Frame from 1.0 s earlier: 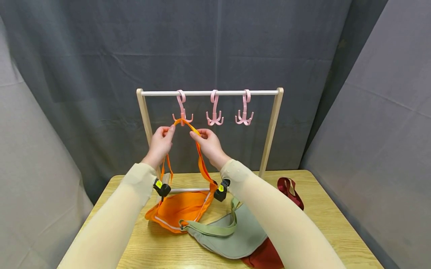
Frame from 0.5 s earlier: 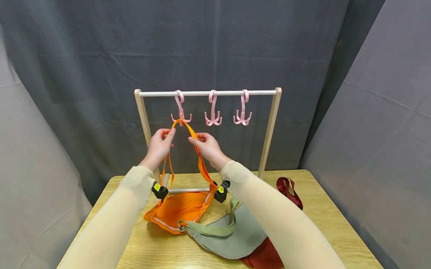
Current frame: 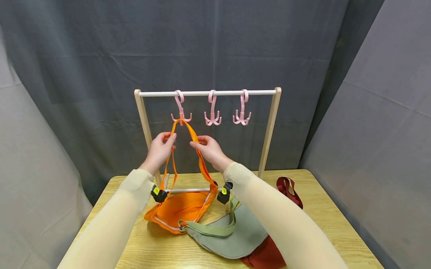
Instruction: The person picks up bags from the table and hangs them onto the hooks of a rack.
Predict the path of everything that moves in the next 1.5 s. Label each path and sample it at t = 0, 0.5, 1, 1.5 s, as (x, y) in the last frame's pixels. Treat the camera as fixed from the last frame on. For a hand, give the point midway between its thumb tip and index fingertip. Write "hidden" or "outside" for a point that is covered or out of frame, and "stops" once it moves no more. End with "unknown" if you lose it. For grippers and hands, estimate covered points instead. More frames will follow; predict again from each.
right hand: (201, 141) (203, 144) (208, 143) (209, 144)

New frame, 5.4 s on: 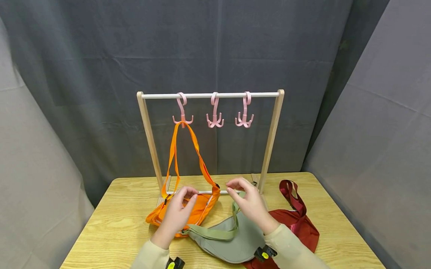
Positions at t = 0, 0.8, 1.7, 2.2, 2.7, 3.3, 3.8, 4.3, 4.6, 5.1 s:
left hand: (205, 193) (214, 206) (221, 218) (224, 225) (225, 230) (226, 236) stops
right hand: (233, 186) (231, 193) (231, 208) (232, 214) (234, 221) (235, 228) stops

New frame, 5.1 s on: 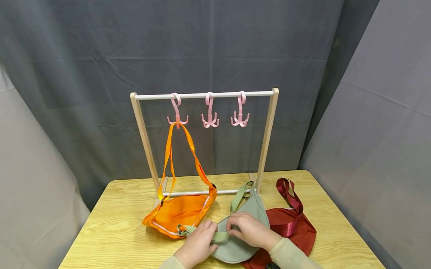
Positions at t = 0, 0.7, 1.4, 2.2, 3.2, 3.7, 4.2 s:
left hand: (225, 237) (222, 232) (221, 228) (219, 224) (217, 222) (217, 220) (216, 218)
right hand: (234, 230) (232, 226) (232, 226) (234, 220) (236, 216) stops

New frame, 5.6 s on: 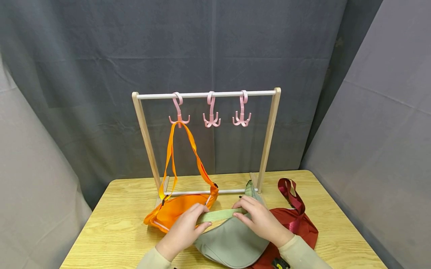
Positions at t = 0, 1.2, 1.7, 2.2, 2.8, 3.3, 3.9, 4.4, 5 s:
left hand: (218, 217) (218, 214) (218, 212) (216, 209) (216, 208) (215, 207) (213, 209) (212, 209) (210, 204)
right hand: (239, 211) (238, 210) (239, 207) (238, 205) (239, 202) (239, 199) (239, 201) (239, 200) (239, 194)

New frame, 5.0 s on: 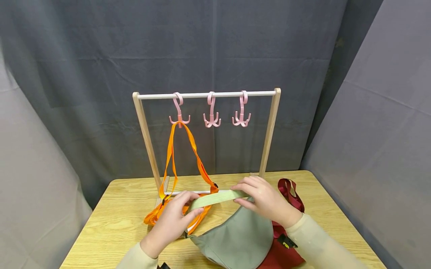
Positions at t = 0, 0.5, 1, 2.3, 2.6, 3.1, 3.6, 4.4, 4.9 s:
sage green bag: (236, 238) (236, 239) (237, 238) (235, 239) (235, 238) (234, 237) (229, 234) (223, 231) (221, 229)
left hand: (210, 203) (210, 200) (209, 197) (207, 189) (205, 187) (203, 180) (202, 173) (202, 161) (201, 157)
right hand: (238, 194) (238, 191) (239, 188) (237, 178) (236, 176) (234, 170) (233, 164) (232, 154) (232, 151)

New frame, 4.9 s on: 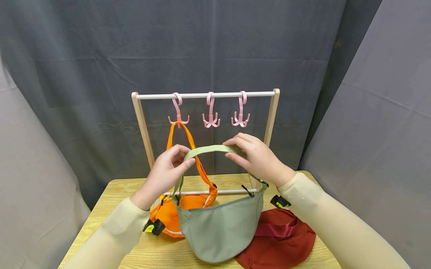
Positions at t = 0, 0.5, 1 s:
right hand: (231, 152) (230, 146) (232, 142)

